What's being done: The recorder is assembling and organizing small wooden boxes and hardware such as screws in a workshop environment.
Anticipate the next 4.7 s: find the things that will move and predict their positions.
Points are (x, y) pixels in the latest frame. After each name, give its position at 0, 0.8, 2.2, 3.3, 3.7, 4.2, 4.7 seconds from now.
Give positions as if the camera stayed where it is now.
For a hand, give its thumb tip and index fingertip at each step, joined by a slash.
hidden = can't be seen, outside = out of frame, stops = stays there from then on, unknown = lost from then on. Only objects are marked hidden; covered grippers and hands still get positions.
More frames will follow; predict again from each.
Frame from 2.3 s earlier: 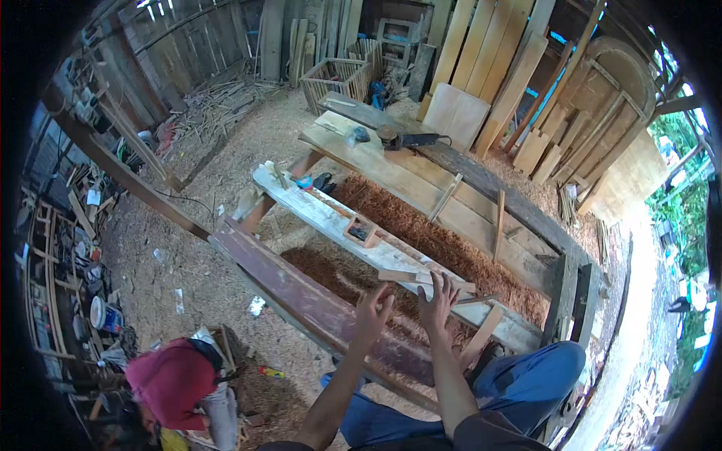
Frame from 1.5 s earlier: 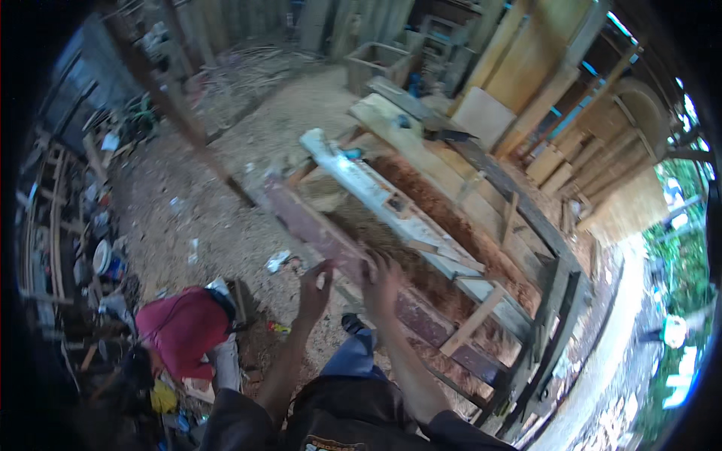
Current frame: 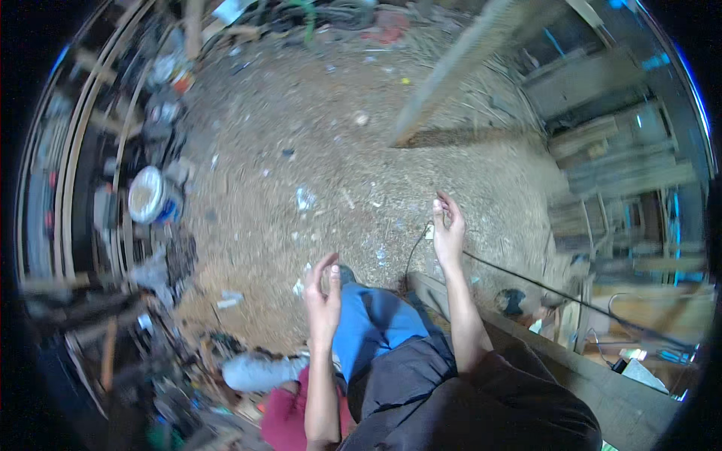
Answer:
small clear plastic bag of screws: (575, 338) (575, 338) (601, 327) (651, 268) (649, 267) (644, 233) (571, 166)
left hand: (333, 269)/(333, 257) (566, 195)/(563, 197) (603, 319)/(602, 328) (652, 266)/(654, 269) (655, 264)/(654, 276) (651, 227)/(655, 243) (580, 179)/(586, 176)
right hand: (435, 203)/(438, 194) (573, 279)/(570, 285) (611, 331)/(610, 334) (651, 264)/(655, 269) (659, 258)/(663, 274) (653, 214)/(662, 225) (581, 154)/(586, 160)

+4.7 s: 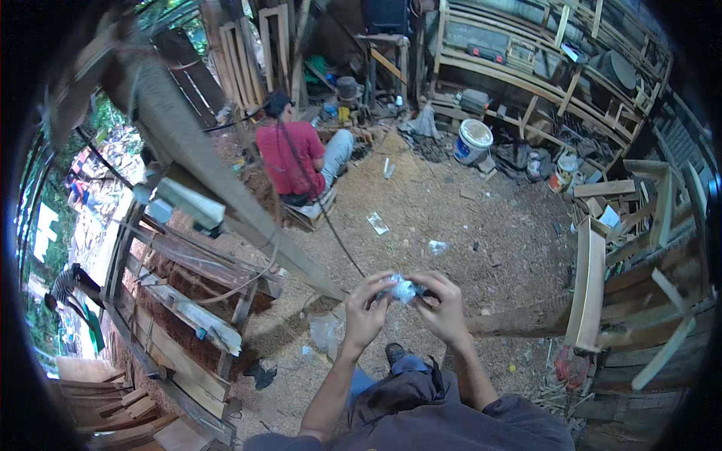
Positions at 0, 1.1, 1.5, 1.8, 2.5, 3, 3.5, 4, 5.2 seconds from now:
small clear plastic bag of screws: (404, 291) (526, 117) (547, 109) (554, 92) (520, 75) stops
left hand: (390, 292)/(394, 278) (512, 133)/(514, 129) (538, 120)/(538, 116) (538, 101)/(536, 99) (518, 80)/(515, 74) (519, 80)/(517, 82) (517, 79)/(516, 79) (513, 76)/(513, 72) (518, 82)/(515, 76)
right hand: (412, 296)/(409, 277) (524, 138)/(527, 129) (547, 126)/(547, 119) (555, 107)/(554, 103) (520, 83)/(520, 82) stops

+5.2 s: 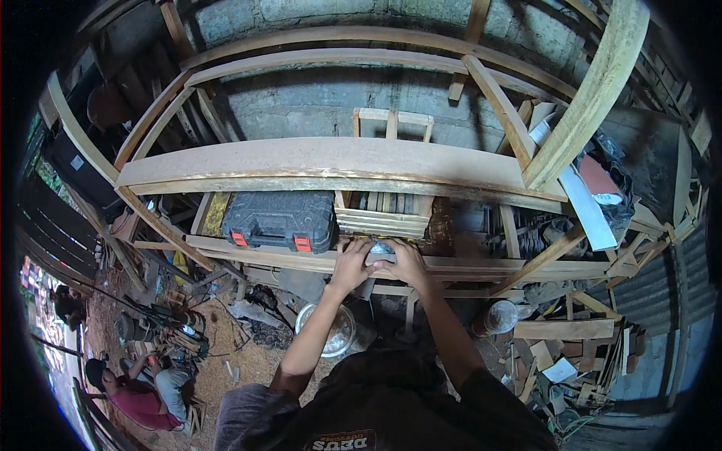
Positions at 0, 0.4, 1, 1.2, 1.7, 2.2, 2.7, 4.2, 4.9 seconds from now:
left hand: (379, 266)/(374, 241) (382, 280)/(380, 258) (459, 307)/(462, 291) (473, 326)/(477, 311) (463, 361)/(466, 347) (346, 445)/(335, 436) outside unknown
right hand: (374, 264)/(382, 243) (393, 274)/(398, 261) (472, 310)/(474, 299) (488, 329)/(489, 319) (483, 362)/(481, 351) (361, 434)/(357, 423) outside unknown

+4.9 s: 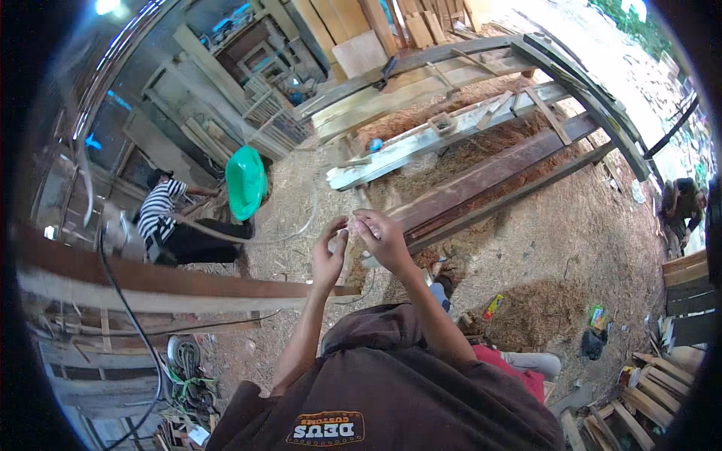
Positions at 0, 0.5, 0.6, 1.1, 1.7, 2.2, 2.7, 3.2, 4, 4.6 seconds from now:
wide flat wooden slat: (547, 115) (547, 115) (547, 115) (547, 115) (545, 114) (551, 114) (537, 105) (555, 112) (575, 104) (557, 106)
left hand: (345, 233)/(343, 219) (429, 160)/(427, 152) (445, 158)/(443, 151) (520, 138)/(518, 138) (536, 135)/(531, 133) (526, 111)/(517, 105) (543, 120)/(534, 110) (556, 121)/(549, 107) (570, 106)/(566, 105) (558, 104)/(549, 97)
right hand: (357, 223)/(357, 209) (452, 157)/(450, 149) (472, 153)/(470, 146) (544, 137)/(541, 134) (553, 124)/(553, 112) (549, 112)/(548, 103) (551, 105)/(549, 88) (568, 117)/(559, 100) (580, 107)/(580, 103) (571, 112)/(569, 112)

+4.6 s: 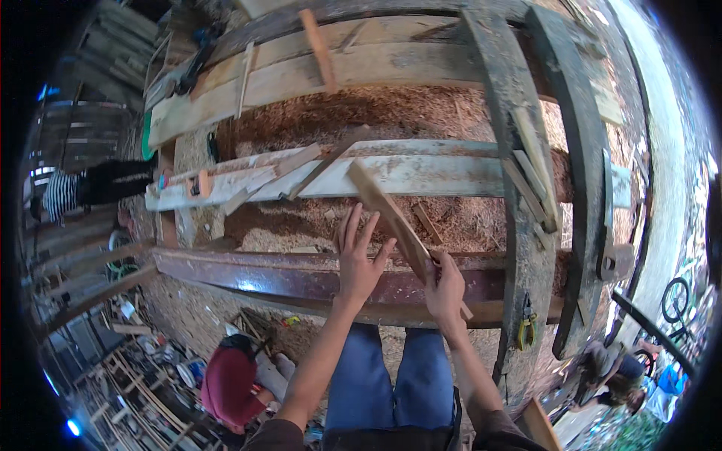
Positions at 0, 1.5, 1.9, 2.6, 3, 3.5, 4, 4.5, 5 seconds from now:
wide flat wooden slat: (403, 233) (378, 215) stops
pair of narrow wooden strips: (272, 176) (286, 202) (363, 205) (391, 170) (389, 171) (389, 164) (382, 166) (394, 168) (390, 169)
hammer with wooden handle: (324, 165) (324, 165) (324, 165) (324, 165) (324, 165) (324, 165) (324, 165) (296, 158) (294, 156)
left hand: (391, 241)/(377, 216) (274, 210)/(272, 208) (361, 213)/(359, 209) (381, 178)/(378, 150) (375, 178)/(374, 155) (376, 163)/(375, 154) (330, 179)/(316, 155) (288, 182)/(288, 174) (295, 181)/(290, 168)
right hand: (427, 263)/(430, 255) (291, 223)/(287, 200) (374, 221)/(368, 197) (406, 181)/(408, 159) (415, 180)/(414, 163) (421, 176)/(414, 157) (413, 176)/(405, 156) (419, 179)/(411, 163) (407, 178)/(402, 163)

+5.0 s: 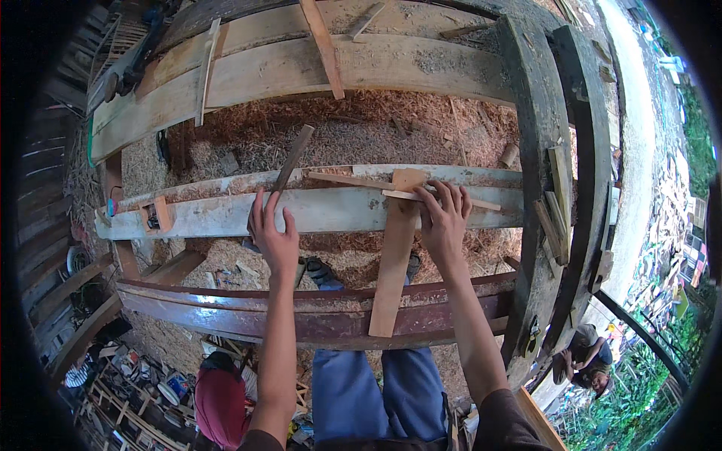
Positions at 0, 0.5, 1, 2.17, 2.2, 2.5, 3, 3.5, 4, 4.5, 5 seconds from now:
wide flat wooden slat: (395, 255) (403, 236) (382, 221) (359, 258) stops
pair of narrow wooden strips: (400, 191) (401, 189) (432, 190) (428, 253) stops
small square wooden box of screws: (156, 215) (156, 215) (156, 215) (156, 215) (156, 215) (156, 215) (172, 255) (267, 287) (461, 299) (488, 329) (160, 434)
left hand: (285, 209)/(277, 193) (412, 241)/(398, 213) (377, 233)/(369, 220) (289, 274)/(280, 261) (276, 275)/(268, 262) (190, 245)/(167, 243) (205, 269)/(164, 250) (303, 315)/(251, 279) (444, 324)/(442, 289) (464, 356)/(472, 336) (202, 446)/(164, 428)
right hand: (426, 206)/(422, 189) (422, 211)/(420, 190) (449, 219)/(450, 202) (381, 268)/(389, 247) (362, 266)/(367, 246) (248, 261)/(238, 243) (189, 261)/(180, 243) (274, 301)/(266, 281) (520, 305)/(526, 303) (509, 355)/(525, 347) (193, 450)/(162, 437)

